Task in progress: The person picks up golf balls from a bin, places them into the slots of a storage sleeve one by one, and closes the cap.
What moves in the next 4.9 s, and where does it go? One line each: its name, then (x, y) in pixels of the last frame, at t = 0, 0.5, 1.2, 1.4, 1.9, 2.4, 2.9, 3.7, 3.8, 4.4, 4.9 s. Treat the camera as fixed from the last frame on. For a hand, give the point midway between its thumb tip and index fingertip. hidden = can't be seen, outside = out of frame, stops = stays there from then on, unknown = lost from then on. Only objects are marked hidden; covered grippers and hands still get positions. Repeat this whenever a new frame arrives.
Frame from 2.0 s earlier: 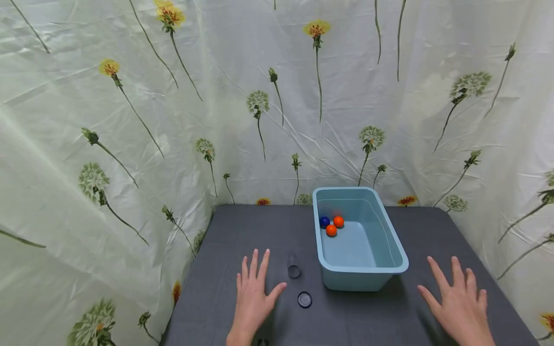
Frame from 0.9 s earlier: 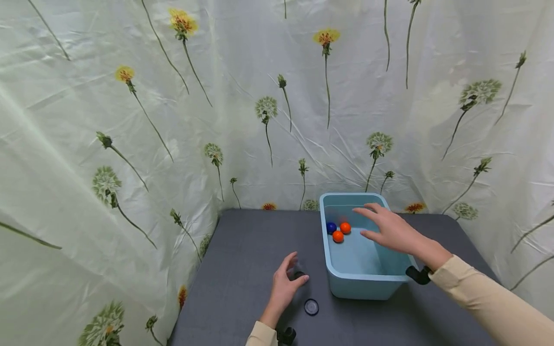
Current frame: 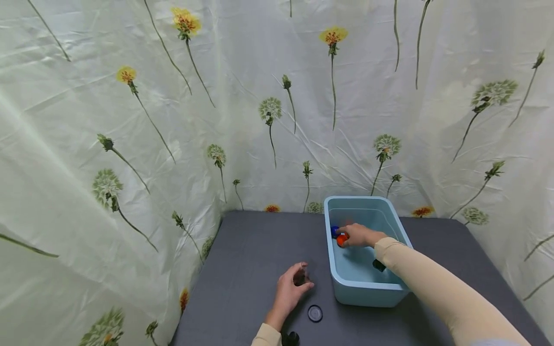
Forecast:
orange golf ball: (342, 241) (345, 250) (346, 238) (348, 235) (341, 244) (333, 259) (330, 265) (293, 285) (293, 285) stops
right hand: (338, 241) (344, 254) (343, 242) (344, 238) (336, 246) (327, 261) (325, 267) (337, 227) (338, 226) (348, 232) (355, 239)

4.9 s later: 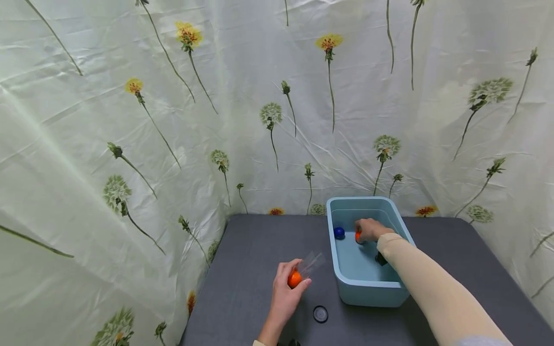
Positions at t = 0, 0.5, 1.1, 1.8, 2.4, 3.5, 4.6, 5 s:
clear plastic storage sleeve: (307, 268) (307, 269) (307, 271) (305, 277) (311, 279) (314, 276) (314, 276) (309, 275)
orange golf ball: (295, 279) (295, 280) (295, 283) (294, 287) (299, 290) (301, 288) (302, 289) (297, 286)
orange golf ball: (359, 237) (361, 249) (361, 242) (365, 243) (343, 264) (311, 280) (314, 280) (308, 277)
left hand: (305, 272) (305, 272) (305, 275) (304, 279) (310, 282) stops
right hand: (358, 239) (360, 252) (358, 245) (360, 246) (336, 264) (326, 262) (340, 233) (338, 235)

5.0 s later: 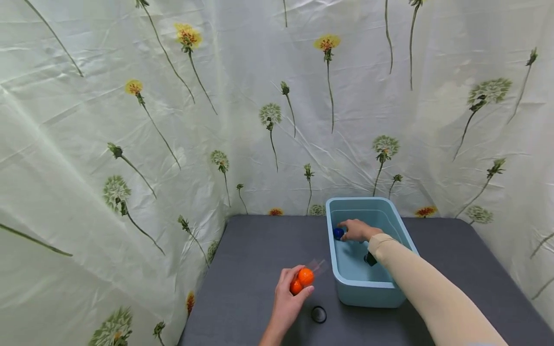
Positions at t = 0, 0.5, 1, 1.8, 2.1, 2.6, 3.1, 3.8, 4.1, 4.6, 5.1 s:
clear plastic storage sleeve: (308, 275) (308, 273) (306, 273) (309, 274) (308, 275) (311, 277) (313, 280) (306, 281) (301, 280) (292, 281) (289, 285)
orange golf ball: (296, 286) (296, 286) (294, 285) (297, 287) (296, 288) (300, 289) (301, 291) (294, 291) (290, 290) (281, 291) (279, 296)
orange golf ball: (306, 277) (305, 275) (304, 275) (306, 277) (307, 277) (309, 279) (311, 282) (304, 282) (299, 281) (290, 282) (287, 286)
blue golf ball: (338, 234) (342, 240) (347, 248) (350, 235) (348, 237) (341, 255) (335, 266) (314, 274) (309, 273) (299, 272) (297, 276)
left hand: (308, 279) (308, 277) (306, 276) (308, 279) (308, 280) (311, 280) (314, 283) (306, 284) (302, 283) (291, 282) (289, 286)
right hand: (337, 235) (338, 239) (345, 250) (346, 240) (343, 242) (336, 259) (330, 269) (323, 272) (323, 282) (310, 317) (309, 323)

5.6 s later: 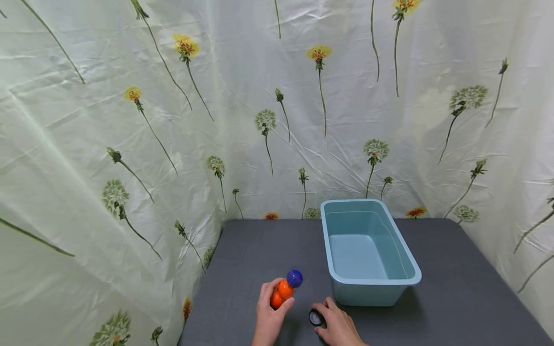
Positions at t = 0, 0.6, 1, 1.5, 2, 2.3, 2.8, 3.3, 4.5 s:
clear plastic storage sleeve: (287, 288) (289, 291) (290, 294) (295, 299) (302, 302) (305, 307) (307, 311) (311, 307) (303, 296)
orange golf ball: (277, 300) (280, 302) (281, 304) (285, 308) (290, 310) (293, 314) (294, 318) (300, 316) (303, 305)
orange golf ball: (286, 289) (288, 292) (289, 294) (295, 299) (301, 302) (303, 307) (305, 312) (309, 308) hidden
blue golf ball: (294, 279) (298, 283) (300, 286) (306, 291) (312, 296) (316, 303) (318, 307) (321, 302) hidden
black round cap: (316, 317) (317, 319) (318, 311) (323, 300) (325, 293) (327, 298) (328, 303) (329, 296) (303, 287)
left hand: (287, 289) (290, 293) (291, 295) (297, 301) (302, 304) (306, 309) (307, 314) (311, 310) (305, 299)
right hand: (310, 324) (310, 326) (311, 318) (316, 305) (316, 295) (318, 301) (318, 309) (320, 299) (321, 310)

